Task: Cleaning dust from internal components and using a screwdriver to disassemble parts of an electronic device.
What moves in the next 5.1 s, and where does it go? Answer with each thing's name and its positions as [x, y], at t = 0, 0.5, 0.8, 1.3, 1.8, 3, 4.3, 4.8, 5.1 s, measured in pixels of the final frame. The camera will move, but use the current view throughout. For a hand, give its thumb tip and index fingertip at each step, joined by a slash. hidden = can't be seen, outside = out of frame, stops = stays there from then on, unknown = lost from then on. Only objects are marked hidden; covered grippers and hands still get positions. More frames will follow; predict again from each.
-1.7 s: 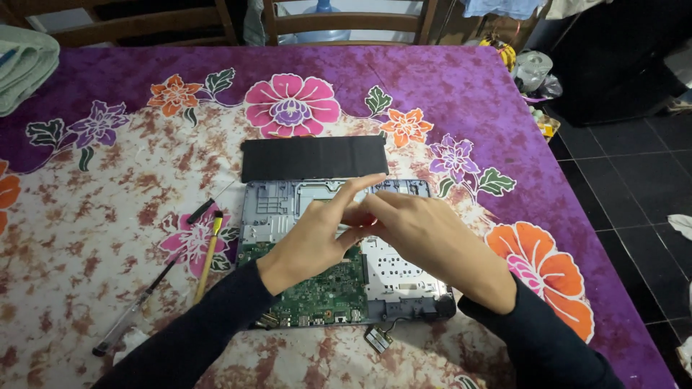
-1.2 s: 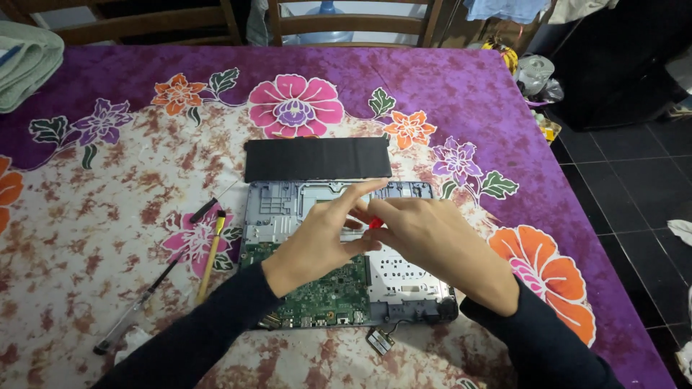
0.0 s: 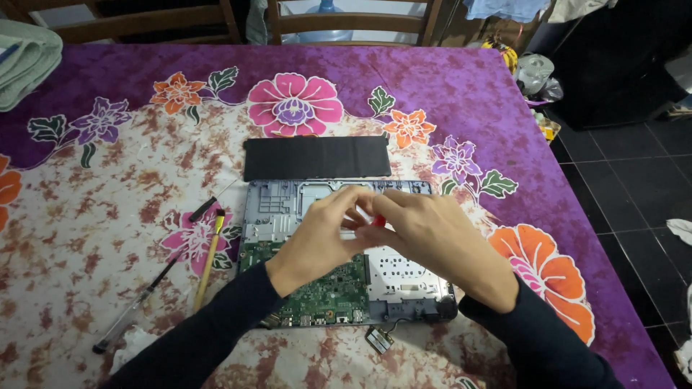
left hand: [384, 238]/[386, 200] [373, 238]/[372, 217] [381, 242]/[385, 206] [380, 237]/[381, 186] [374, 231]/[383, 179] [370, 235]/[383, 182] [373, 234]/[385, 175] [374, 234]/[396, 170] [369, 234]/[387, 174]
right hand: [363, 235]/[382, 224] [361, 237]/[367, 222] [365, 237]/[367, 219] [369, 233]/[384, 220] [368, 227]/[374, 219] [369, 229]/[372, 224] [370, 229]/[379, 213] [368, 227]/[373, 219] [368, 235]/[371, 221]

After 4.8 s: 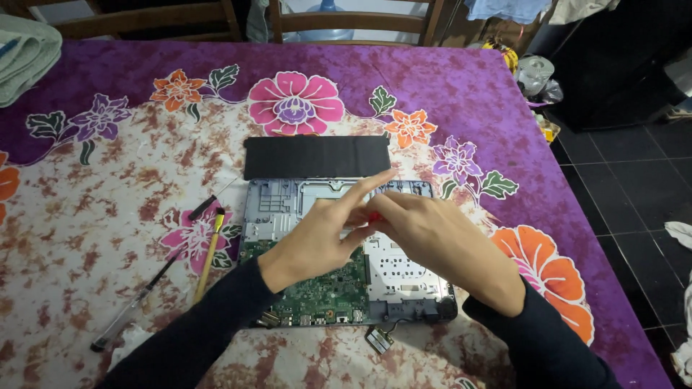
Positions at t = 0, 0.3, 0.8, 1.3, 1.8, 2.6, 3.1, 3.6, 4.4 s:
red-handled screwdriver: [374, 218] [370, 220] [377, 220] [364, 217] [375, 220] [365, 211] [361, 213] stops
left hand: [374, 233]/[397, 169] [369, 233]/[387, 174] [376, 239]/[389, 189] [368, 230]/[380, 213] [376, 234]/[377, 184] [330, 199]/[348, 186] [328, 205]/[335, 209] [329, 221]/[335, 225] [331, 221]/[329, 221]
right hand: [368, 226]/[373, 218] [369, 234]/[371, 221] [374, 229]/[382, 221] [363, 227]/[361, 220] [376, 229]/[379, 225] [382, 208]/[386, 194] [385, 201]/[382, 195] [389, 206]/[385, 201] [391, 216]/[383, 208]

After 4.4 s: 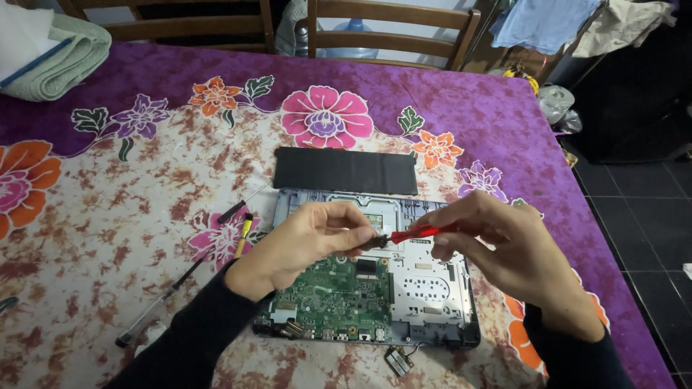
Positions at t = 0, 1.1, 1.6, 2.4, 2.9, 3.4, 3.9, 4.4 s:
red-handled screwdriver: [402, 236] [426, 204] [423, 213] [424, 210] [427, 206] [369, 236] [365, 237] [362, 236]
left hand: [372, 236]/[369, 237] [355, 208]/[362, 204] [353, 202]/[361, 204] [359, 204]/[365, 203] [360, 221]/[369, 227] [405, 358]/[366, 281] [414, 344]/[366, 283] [412, 348]/[368, 283]
right hand: [438, 238]/[431, 229] [459, 218]/[472, 201] [462, 230]/[462, 223] [449, 236]/[462, 207] [443, 210]/[441, 197] [367, 241]/[368, 236] [362, 242]/[362, 238] [359, 240]/[362, 236]

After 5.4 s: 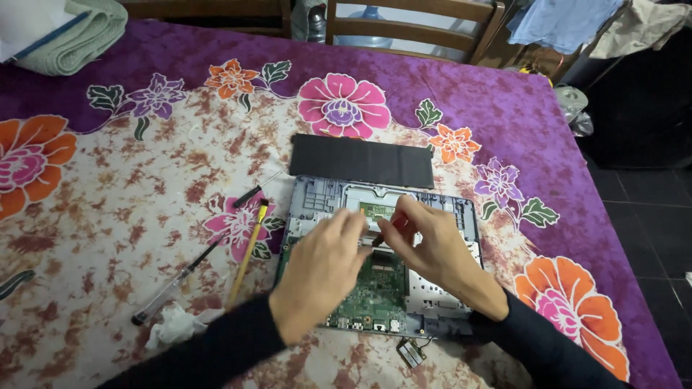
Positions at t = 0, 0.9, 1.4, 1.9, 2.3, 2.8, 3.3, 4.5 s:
red-handled screwdriver: [391, 226] [378, 218] [388, 218] [386, 223] [385, 227] [386, 226] [388, 227] [387, 219]
left hand: [368, 252]/[364, 221] [378, 236]/[403, 178] [389, 239]/[409, 175] [386, 247]/[403, 185] [366, 254]/[387, 209] [367, 251]/[384, 207] [367, 250]/[383, 211] [390, 241]/[399, 192]
right hand: [380, 226]/[397, 232] [385, 225]/[374, 203] [389, 225]/[382, 209] [391, 226]/[381, 213] [391, 231]/[380, 217] [388, 231]/[379, 217] [375, 233]/[387, 234] [382, 230]/[378, 218]

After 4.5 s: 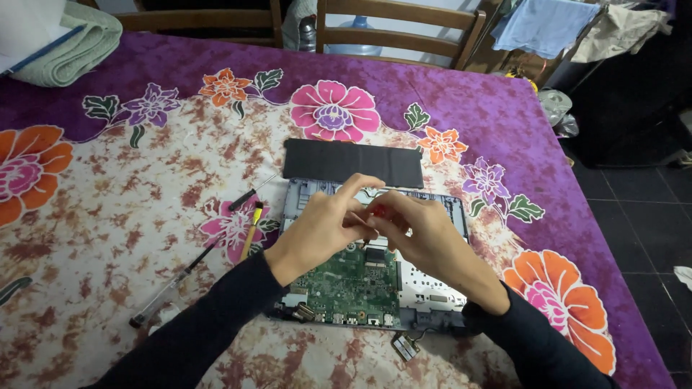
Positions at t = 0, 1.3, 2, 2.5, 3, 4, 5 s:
left hand: [380, 235]/[387, 188] [359, 247]/[374, 219] [357, 246]/[375, 216] [362, 245]/[359, 244] [382, 238]/[379, 236] [382, 238]/[390, 202] [378, 234]/[384, 194]
right hand: [372, 224]/[368, 213] [373, 227]/[367, 219] [368, 218]/[385, 226] [363, 217]/[389, 243] [369, 222]/[381, 202] [362, 223]/[371, 219] [371, 226]/[378, 215]

